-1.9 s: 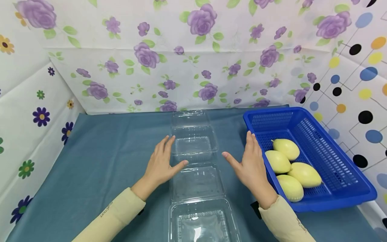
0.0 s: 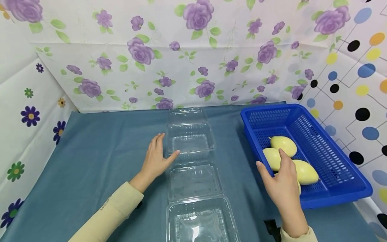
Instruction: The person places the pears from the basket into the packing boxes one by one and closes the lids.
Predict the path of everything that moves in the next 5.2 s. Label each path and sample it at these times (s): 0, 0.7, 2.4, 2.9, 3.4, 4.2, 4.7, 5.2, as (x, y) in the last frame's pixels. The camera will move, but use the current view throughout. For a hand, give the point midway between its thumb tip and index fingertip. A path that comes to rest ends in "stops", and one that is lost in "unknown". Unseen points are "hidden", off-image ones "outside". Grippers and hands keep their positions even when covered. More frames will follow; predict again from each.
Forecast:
pale yellow pear: (299, 188) (299, 188) hidden (283, 180) (281, 178) (283, 176) (285, 173) (280, 165)
right hand: (265, 154) (284, 159) unknown

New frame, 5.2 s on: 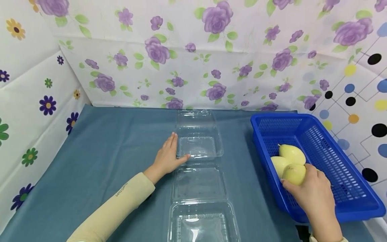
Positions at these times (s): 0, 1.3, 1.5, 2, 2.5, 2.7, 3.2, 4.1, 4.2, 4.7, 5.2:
pale yellow pear: (294, 175) (276, 164) (272, 161) (264, 158) (258, 156) (255, 155) (242, 153) (226, 148) (224, 148) (221, 147) (218, 145)
right hand: (289, 172) (271, 160) (267, 157) (260, 153) (254, 152) (251, 151) (237, 150) (222, 145) (221, 145) (217, 145) (214, 143)

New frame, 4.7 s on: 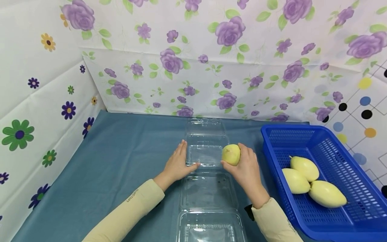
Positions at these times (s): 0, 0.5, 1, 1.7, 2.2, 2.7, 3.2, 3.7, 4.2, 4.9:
pale yellow pear: (232, 155) (228, 153) (224, 152) (223, 150) (220, 149) (218, 150) (215, 151) (214, 153) stops
right hand: (227, 153) (224, 151) (221, 150) (218, 149) (217, 148) (215, 149) (213, 150) (211, 152) stops

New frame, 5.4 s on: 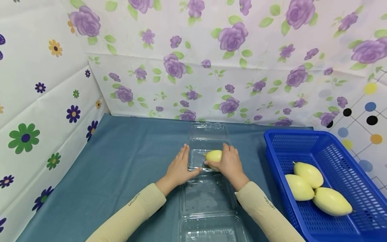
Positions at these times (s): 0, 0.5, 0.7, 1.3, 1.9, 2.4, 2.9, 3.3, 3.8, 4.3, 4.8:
right hand: (212, 152) (215, 150) (215, 149) (220, 147) (227, 147) (235, 146) (245, 144) (254, 143) (263, 143) (276, 146) (285, 146)

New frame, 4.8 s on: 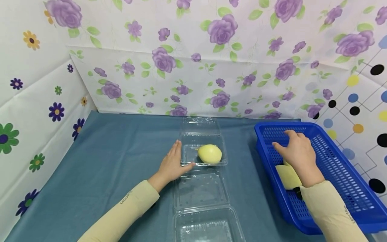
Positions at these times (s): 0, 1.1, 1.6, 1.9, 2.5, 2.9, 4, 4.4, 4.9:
pale yellow pear: (287, 163) (287, 163) (287, 163) (287, 163) (298, 162) stops
right hand: (275, 139) (284, 144) (287, 146) (287, 147) (290, 153) (291, 156) (290, 159) (290, 159) (292, 156)

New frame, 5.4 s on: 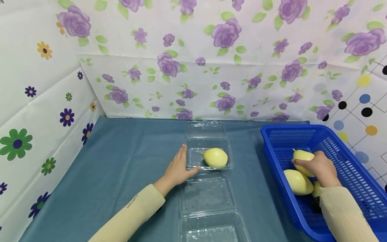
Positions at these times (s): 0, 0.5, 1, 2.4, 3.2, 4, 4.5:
pale yellow pear: (305, 161) (305, 160) (305, 155) (287, 141) (266, 140) (250, 142) (238, 144)
right hand: (301, 157) (301, 154) (301, 149) (281, 137) (261, 137) (246, 140) (234, 143)

